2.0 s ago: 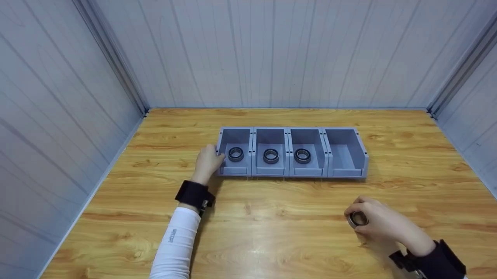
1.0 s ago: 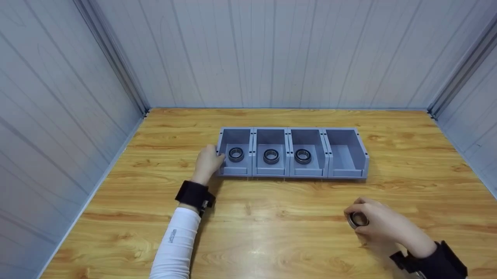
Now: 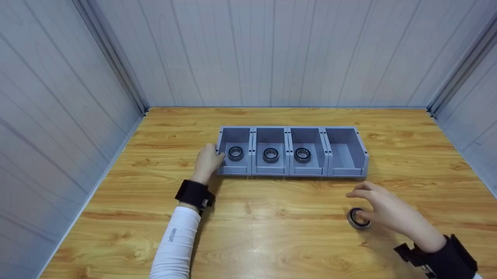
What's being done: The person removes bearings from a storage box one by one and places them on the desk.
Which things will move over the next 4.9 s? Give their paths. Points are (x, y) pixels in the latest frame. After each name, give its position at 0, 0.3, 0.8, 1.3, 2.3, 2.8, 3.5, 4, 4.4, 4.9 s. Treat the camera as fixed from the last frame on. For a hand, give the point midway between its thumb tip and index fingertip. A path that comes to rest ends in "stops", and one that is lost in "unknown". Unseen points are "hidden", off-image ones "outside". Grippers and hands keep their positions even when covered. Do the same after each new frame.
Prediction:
right hand: (349, 205) (346, 199) (341, 190) (339, 182) (330, 164) (326, 159) (319, 153) (314, 152) (310, 150) (305, 148)

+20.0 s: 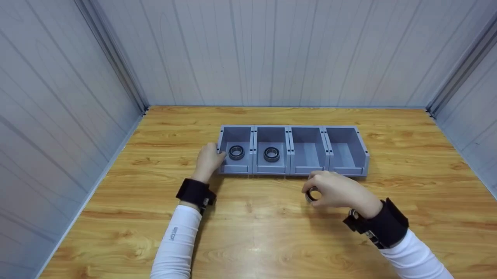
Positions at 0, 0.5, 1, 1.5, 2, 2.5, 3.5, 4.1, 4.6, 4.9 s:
black and silver ball bearing: (313, 195) (313, 203) (313, 208) (312, 213) stops
right hand: (306, 199) (304, 206) (303, 211) (304, 217) (302, 216) (301, 217) (300, 217) (300, 218) (300, 216) (300, 210)

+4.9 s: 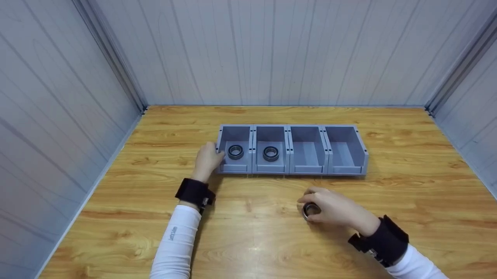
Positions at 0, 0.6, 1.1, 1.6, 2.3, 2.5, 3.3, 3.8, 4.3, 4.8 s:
right hand: (300, 209) (305, 191) (318, 176) (333, 164) (353, 152) (356, 151) (362, 150) (359, 150) stops

